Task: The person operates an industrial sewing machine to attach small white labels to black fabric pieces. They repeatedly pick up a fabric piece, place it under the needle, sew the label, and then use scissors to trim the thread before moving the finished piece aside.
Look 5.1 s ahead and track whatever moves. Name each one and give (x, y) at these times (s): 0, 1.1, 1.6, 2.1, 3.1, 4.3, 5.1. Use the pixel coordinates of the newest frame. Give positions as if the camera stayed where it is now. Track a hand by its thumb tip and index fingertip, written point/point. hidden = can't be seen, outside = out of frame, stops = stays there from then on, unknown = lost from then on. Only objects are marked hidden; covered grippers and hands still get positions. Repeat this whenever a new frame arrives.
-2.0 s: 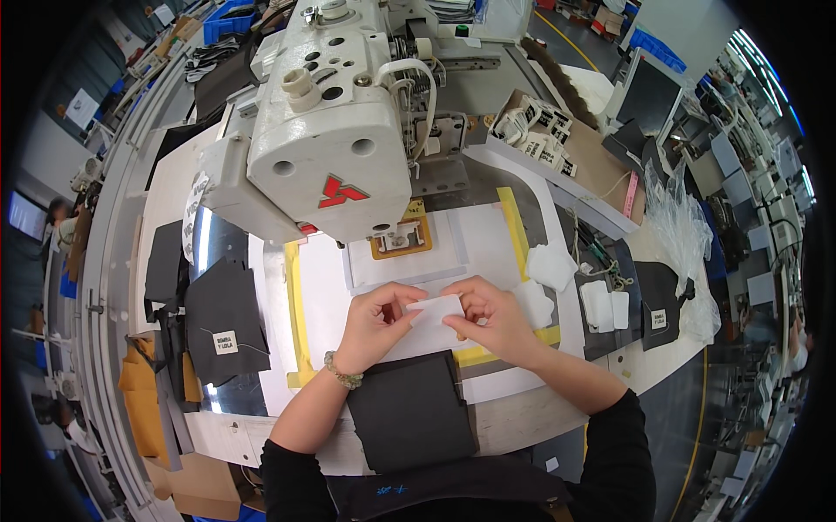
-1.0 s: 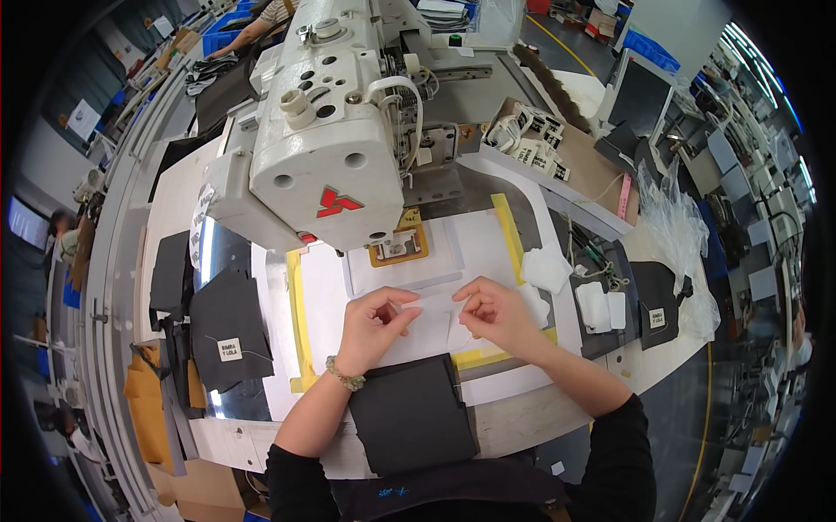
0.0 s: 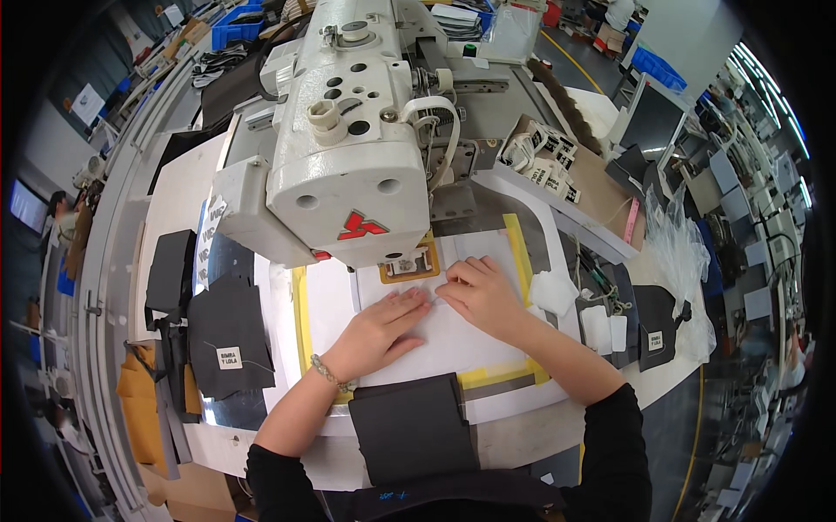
thin white backing patch: (430, 299) (419, 290) hidden hidden (407, 259) stops
black fabric piece: (413, 429) (413, 429) (413, 429) (413, 429) (420, 431) (420, 431) (494, 280)
left hand: (417, 344)/(428, 306) (415, 331)/(414, 302) (441, 321)/(424, 263) (441, 319)/(427, 262) (422, 393)/(428, 384) (403, 401)/(412, 400) (450, 328)/(460, 315)
right hand: (446, 298)/(443, 292) (433, 307)/(430, 278) (431, 308)/(434, 284) (437, 309)/(438, 285) (500, 335)/(486, 323) (461, 450)/(432, 436) (520, 304)/(525, 245)

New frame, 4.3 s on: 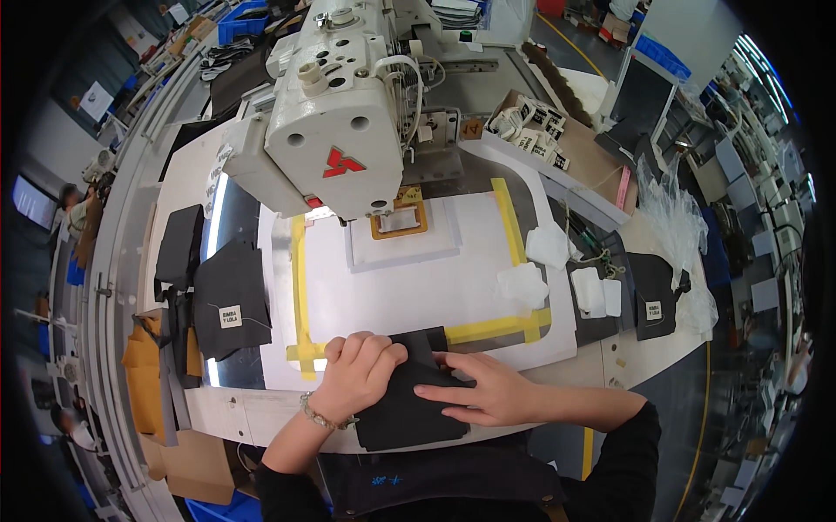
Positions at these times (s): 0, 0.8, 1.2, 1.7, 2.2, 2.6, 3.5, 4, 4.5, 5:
black fabric piece: (409, 389) (483, 241) (459, 226) (404, 230) stops
left hand: (391, 354)/(399, 351) (441, 287)/(450, 274) (415, 274)/(422, 266) (369, 265)/(366, 252) (362, 275)/(358, 263) (362, 274)/(358, 267) (355, 278)/(357, 272) stops
right hand: (449, 408)/(417, 388) (511, 265)/(514, 208) (485, 245)/(491, 185) (456, 256)/(441, 243) (456, 257)/(443, 248) (474, 253)/(456, 245) (466, 247)/(457, 234) (462, 240)/(450, 223) (469, 278)/(453, 259) (485, 285)/(474, 251)

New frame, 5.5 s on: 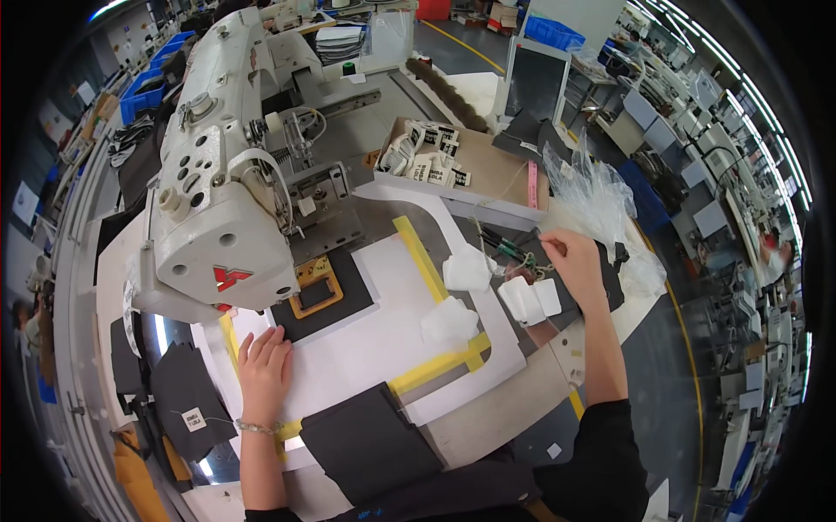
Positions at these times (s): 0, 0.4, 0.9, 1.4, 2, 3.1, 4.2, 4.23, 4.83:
white Bimba y Lola label: hidden hidden hidden (339, 343) (318, 298) stops
left hand: (286, 351)/(286, 346) (288, 350)/(288, 347) (291, 353)/(291, 346) (322, 350)/(325, 350) (316, 318)/(315, 308) (336, 334)/(323, 304) (333, 332)/(292, 298) stops
right hand: (546, 245)/(545, 238) (450, 181)/(452, 166) (463, 160)/(467, 157) (343, 336)/(338, 325) (341, 310)/(331, 306) (349, 322)/(335, 302) (347, 316)/(324, 299) stops

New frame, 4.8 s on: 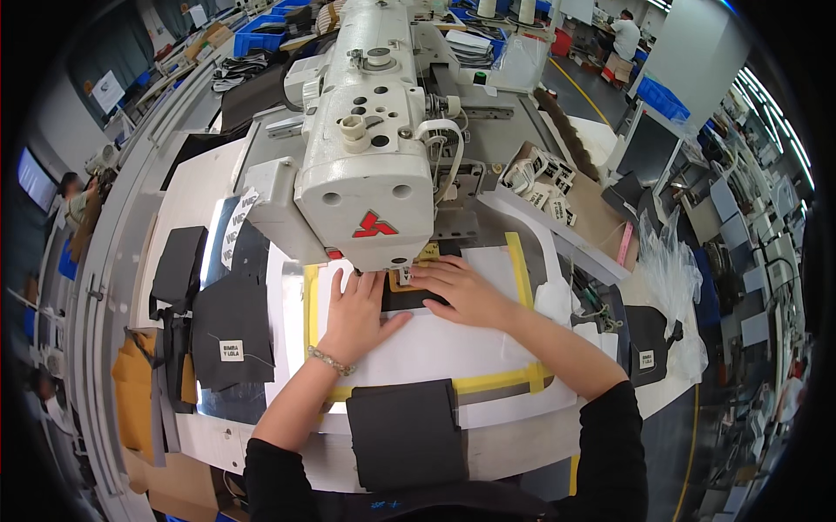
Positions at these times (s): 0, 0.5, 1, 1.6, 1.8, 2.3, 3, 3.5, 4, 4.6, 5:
black fabric piece: (410, 290) (410, 290) (410, 290) (410, 290) (410, 290) (410, 290) (410, 290) (410, 290) (410, 290) (410, 290) (393, 270)
white Bimba y Lola label: (405, 275) (414, 277) (420, 265) (419, 261) (402, 268) (370, 275) (385, 274) (391, 276) (399, 275) (405, 270) (414, 267)
left hand: (406, 316)/(377, 269) (403, 316)/(377, 270) (401, 299)/(376, 260) (403, 301)/(376, 261) (397, 303)/(369, 267) (368, 308)/(371, 284) (386, 302)/(396, 290) (382, 296)/(392, 284) (378, 295)/(392, 284) (373, 281)/(385, 270) (351, 295)/(349, 268)
right hand: (428, 304)/(413, 282) (427, 305)/(413, 285) (424, 288)/(410, 267) (440, 299)/(425, 276) (445, 306)/(428, 283) (426, 319)/(413, 297) (425, 319)/(417, 296) (422, 319)/(415, 296) (420, 323)/(417, 305) (421, 297)/(427, 284) (427, 288)/(430, 281)

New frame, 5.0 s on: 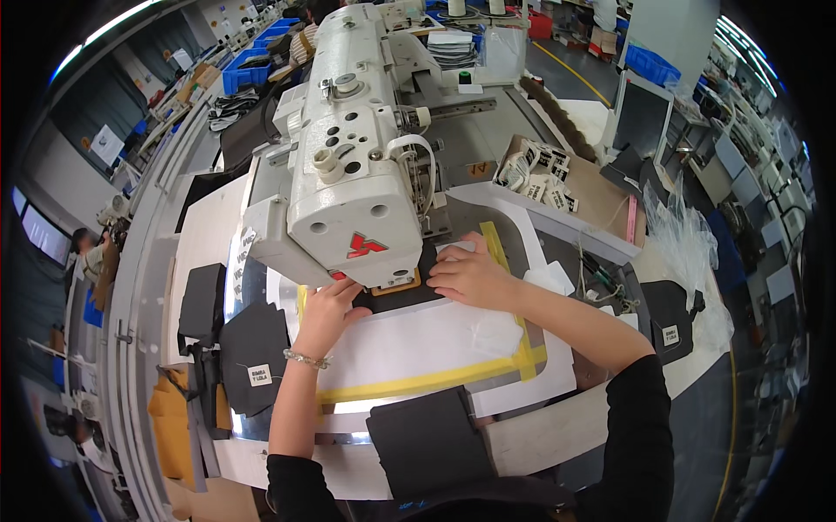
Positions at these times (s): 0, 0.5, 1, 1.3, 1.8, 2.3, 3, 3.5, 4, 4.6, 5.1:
black fabric piece: (396, 283) (418, 287) (413, 318) (405, 333) (412, 331) (408, 333) (366, 356) (367, 363) (351, 346) (353, 339) (248, 338)
white Bimba y Lola label: (398, 278) (398, 278) (406, 327) (399, 350) (410, 346) (405, 348) (373, 364) (377, 368) hidden hidden (250, 342)
green-handled thread snips: (600, 275) (600, 275) (600, 275) (600, 275) (600, 275) (600, 265) (465, 306) (416, 309) (435, 302) (528, 264) (555, 242)
left hand: (365, 312)/(360, 286) (384, 320)/(392, 309) (380, 357)/(389, 344) (380, 385)/(391, 369) (384, 387)/(394, 371) (375, 380)/(381, 372) (378, 416)/(384, 404) (388, 424)/(396, 410) (316, 339)/(316, 330) (325, 323)/(325, 315) (222, 378)/(219, 372)
right hand: (438, 295)/(440, 288) (479, 294)/(475, 294) (477, 340)/(471, 340) (471, 361)/(469, 360) (602, 284)/(603, 269) (613, 276)/(616, 269) (487, 314)/(449, 298) (439, 309)/(410, 296) (449, 310)/(425, 289) (533, 273)/(524, 248) (559, 254)/(556, 231)

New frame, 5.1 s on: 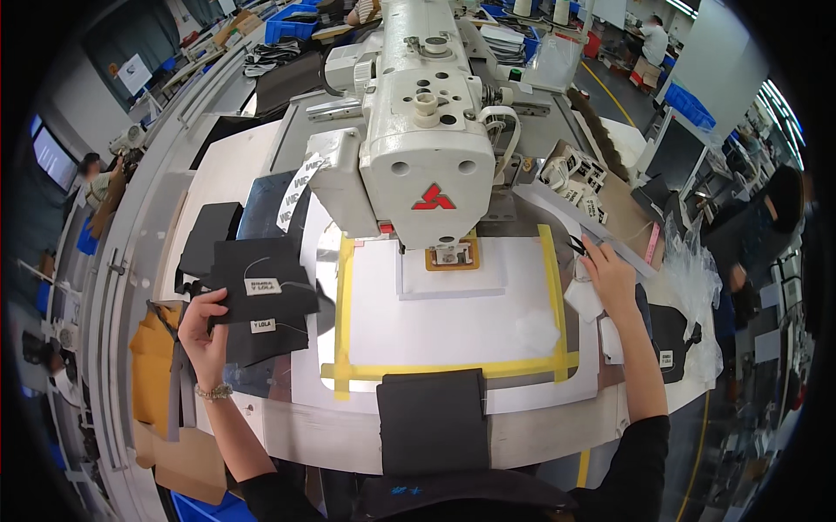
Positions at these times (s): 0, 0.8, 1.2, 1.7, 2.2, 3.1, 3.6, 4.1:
black fabric piece: (263, 281) (265, 304) stops
white Bimba y Lola label: (263, 286) (259, 312) stops
thin white backing patch: hidden hidden (519, 324) (522, 311) (488, 296) (456, 291) (462, 296) (455, 285)
left hand: (224, 320)/(222, 312) (330, 312)/(336, 305) (504, 318)/(525, 301) (504, 315)/(511, 311) (483, 306)/(484, 297) (443, 300)/(454, 291) (445, 331)/(465, 303) (441, 337)/(453, 289)
right hand: (583, 260)/(584, 238) (571, 288)/(573, 266) (537, 343)/(538, 329) (536, 341)/(533, 330) (497, 308)/(497, 293) (470, 301)/(470, 286) (476, 304)/(472, 296) (466, 318)/(462, 291)

